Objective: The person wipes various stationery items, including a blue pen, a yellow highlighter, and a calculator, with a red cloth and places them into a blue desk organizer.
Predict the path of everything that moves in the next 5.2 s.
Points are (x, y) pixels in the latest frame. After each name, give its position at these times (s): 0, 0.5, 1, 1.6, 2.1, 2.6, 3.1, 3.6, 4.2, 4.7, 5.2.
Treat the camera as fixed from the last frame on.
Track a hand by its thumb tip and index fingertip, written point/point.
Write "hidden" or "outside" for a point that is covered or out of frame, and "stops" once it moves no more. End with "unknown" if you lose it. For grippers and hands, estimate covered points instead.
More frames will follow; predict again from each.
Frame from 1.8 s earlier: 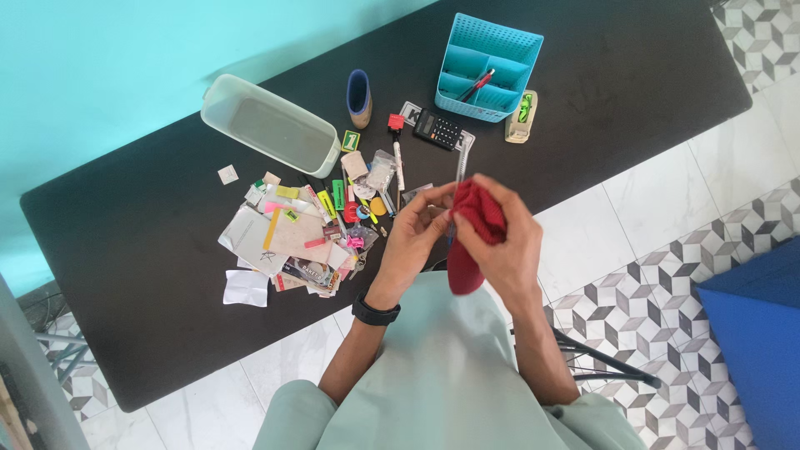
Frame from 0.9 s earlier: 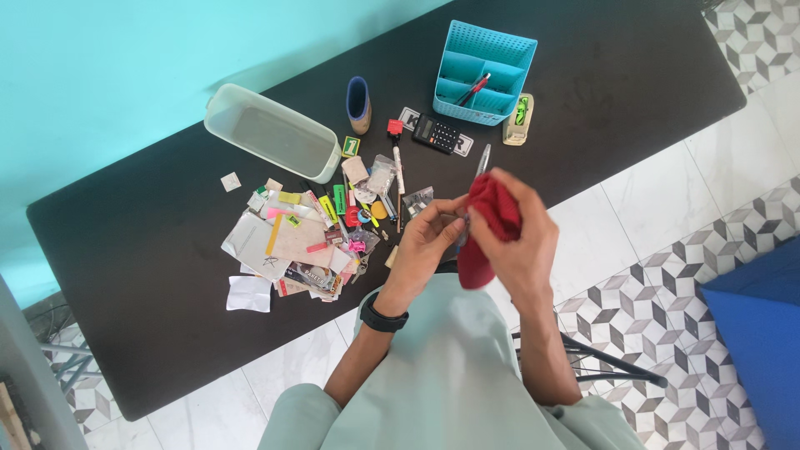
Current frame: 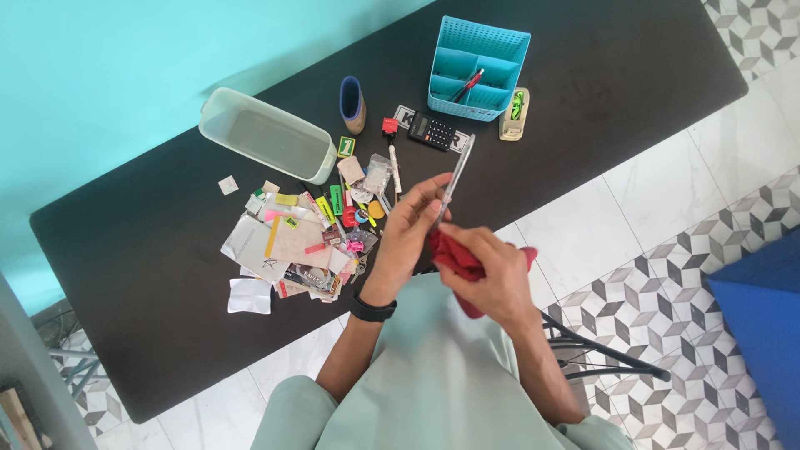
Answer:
red cloth: (460, 262) (502, 188) (456, 255) (496, 188) (490, 232) (545, 172) (547, 175) (529, 212) (543, 158) (536, 194) (574, 135)
clear grey-blue pen: (454, 179) (470, 211) (440, 173) (463, 171) (465, 145) (525, 116) (531, 115) (526, 119) (525, 92) (522, 107) (524, 143)
left hand: (442, 203)/(450, 180) (462, 219)/(472, 198) (428, 188)/(445, 162) (448, 195)/(466, 183) (460, 151)/(479, 130) (508, 159)/(520, 131) (516, 156)/(525, 119) (512, 143)/(517, 105) (506, 140)/(518, 109) (504, 133)/(522, 99) (525, 156)/(534, 119)
right hand: (440, 266)/(445, 224) (485, 183)/(520, 151) (439, 264)/(446, 221) (480, 187)/(494, 143) (471, 239)/(484, 195) (529, 159)/(550, 117) (535, 160)/(556, 119) (513, 206)/(526, 163) (531, 140)/(549, 95) (512, 192)/(526, 144) (566, 112)/(598, 68)

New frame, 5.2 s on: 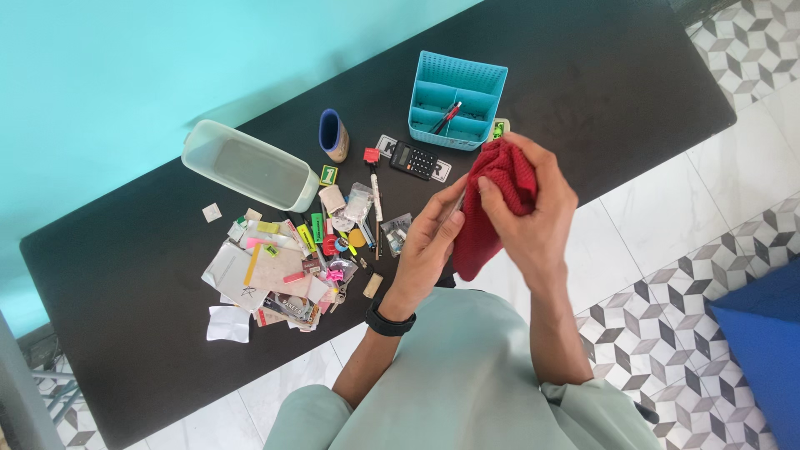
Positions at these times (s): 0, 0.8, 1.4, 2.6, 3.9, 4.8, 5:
red cloth: (494, 200) (482, 234) (475, 219) (461, 226) (450, 252) (468, 231) (447, 264)
clear grey-blue pen: (459, 201) (477, 164) (465, 155) (436, 170) (444, 153) (463, 158) (436, 168)
left hand: (458, 215)/(468, 178) (450, 201)/(469, 171) (450, 208)/(457, 170) (426, 190)/(453, 160) (426, 177)/(461, 161) (439, 191)/(459, 194) (421, 184)/(448, 201)
right hand: (486, 178)/(510, 139) (469, 223)/(479, 182) (470, 199)/(488, 160) (449, 206)/(461, 166) (441, 235)/(454, 195) (469, 204)/(482, 172) (443, 244)/(450, 211)

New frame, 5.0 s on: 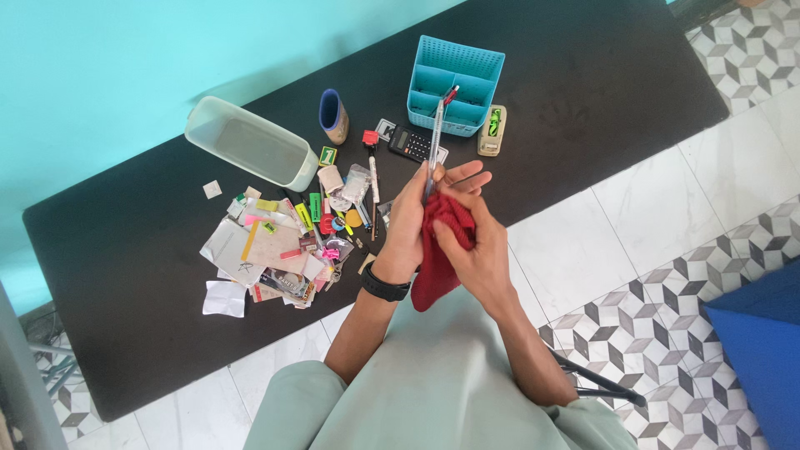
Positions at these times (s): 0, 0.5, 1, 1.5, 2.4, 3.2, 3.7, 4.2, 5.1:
red cloth: (442, 244) (459, 190) (448, 208) (422, 171) (407, 150) (411, 161) (389, 218) (370, 238) (380, 295)
clear grey-blue pen: (434, 148) (433, 177) (440, 159) (434, 98) (424, 102) (419, 109) (417, 123) stops
white pen with blue cap: (362, 214) (362, 214) (362, 214) (362, 214) (362, 214) (362, 214) (362, 214) (362, 214) (337, 232)
left hand: (419, 164)/(446, 182) (419, 172)/(438, 200) (420, 164)/(439, 173) (417, 127)/(410, 110) (419, 114)/(412, 115) (414, 125)/(411, 123) (352, 196)/(369, 194) (372, 226)/(356, 221) (355, 246)/(344, 240)
right hand: (439, 224)/(447, 192) (444, 199)/(486, 146) (450, 162)/(456, 152) (444, 87)/(445, 83) (424, 83)/(429, 73) (427, 100)/(431, 85) (397, 195)/(399, 182) (373, 248)/(372, 221) (383, 281)/(395, 255)

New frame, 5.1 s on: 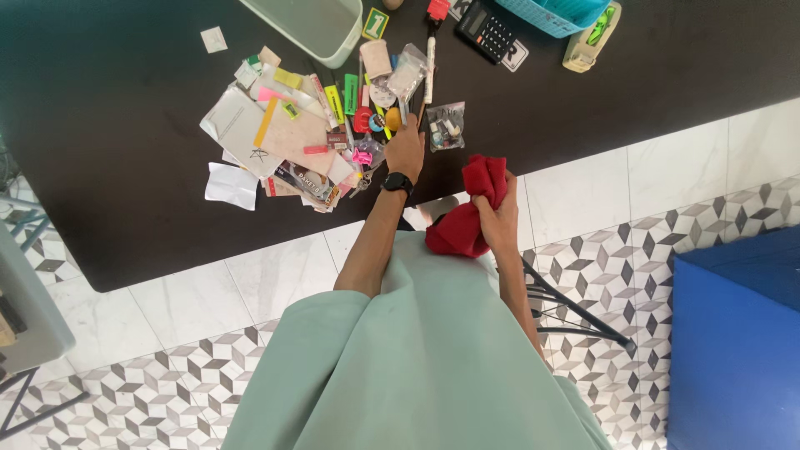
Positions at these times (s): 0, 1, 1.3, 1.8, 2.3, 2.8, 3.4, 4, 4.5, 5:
red cloth: (472, 210) (477, 209) (473, 204) (475, 232) (560, 187) (467, 265) (474, 287) (586, 247) (648, 232) (695, 211)
white pen with blue cap: (404, 110) (394, 126) (420, 130) (454, 114) (478, 163) (444, 135) (441, 141) (507, 197) (581, 115) (592, 133)
left hand: (423, 133)/(410, 122) (401, 147)/(392, 152) (400, 172)/(410, 188) (446, 210)/(461, 180) (457, 256)/(474, 234) (427, 243)/(435, 229) (441, 249)/(453, 221) (516, 281)/(534, 231) (596, 213)/(611, 170) (647, 199)/(660, 157)
right hand: (481, 196)/(499, 166) (485, 199)/(506, 168) (470, 198)/(499, 157) (466, 249)/(477, 212) (538, 197)/(577, 168) (452, 279)/(474, 250) (445, 295)/(483, 284) (545, 251)/(596, 248) (618, 226)/(674, 220) (666, 213)/(719, 199)

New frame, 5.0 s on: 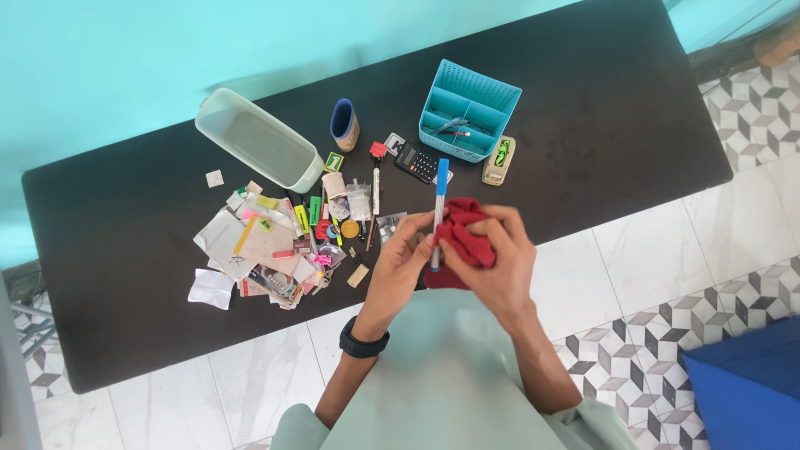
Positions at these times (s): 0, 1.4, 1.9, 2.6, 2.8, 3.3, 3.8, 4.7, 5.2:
red cloth: (461, 240) (434, 139) (419, 196) (421, 189) (422, 220) (433, 192) (430, 203) (423, 228) (452, 170)
white pen with blue cap: (439, 212) (406, 171) (390, 153) (390, 139) (392, 157) (402, 186) (406, 186) (398, 161) (421, 186)
left hand: (435, 236)/(443, 211) (406, 187)/(407, 160) (390, 180)/(391, 150) (393, 178)/(391, 141) (393, 185)/(390, 147) (407, 202)/(405, 158) (409, 200)/(408, 160) (397, 184)/(394, 146) (422, 207)/(419, 166)
right hand: (446, 244)/(470, 229) (413, 146)/(438, 128) (399, 206)/(421, 183) (401, 200)/(423, 178) (404, 231)/(424, 207) (414, 208)/(434, 183) (410, 213)/(432, 193) (408, 239)/(430, 218) (428, 179)/(454, 164)

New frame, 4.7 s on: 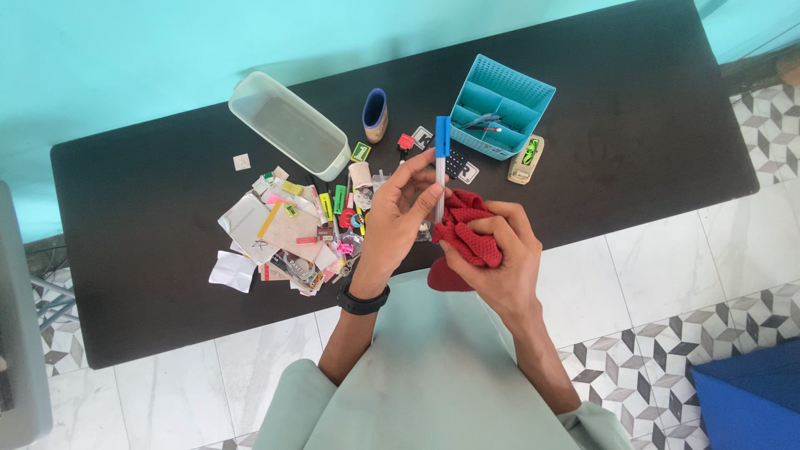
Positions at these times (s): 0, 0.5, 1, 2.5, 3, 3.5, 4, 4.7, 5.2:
red cloth: (462, 235) (497, 180) (464, 239) (504, 180) (463, 221) (475, 202) (486, 180) (465, 215) (467, 201)
white pen with blue cap: (440, 169) (461, 194) (428, 169) (459, 193) (445, 152) (446, 183) (456, 191) (447, 186) (453, 188)
left hand: (439, 191)/(437, 153) (461, 214)/(460, 174) (427, 188)/(421, 150) (459, 210)/(461, 164) (431, 182)/(447, 150) (438, 189)/(460, 158) (451, 194)/(461, 165) (439, 184)/(454, 146) (448, 186)/(465, 153)
right hand: (446, 245)/(470, 226) (472, 187)/(501, 173) (446, 243)/(470, 226) (488, 168)/(506, 156) (441, 230)/(464, 209) (455, 217)/(478, 194) (469, 175)/(498, 162) (450, 228)/(469, 204) (448, 207)/(476, 189)

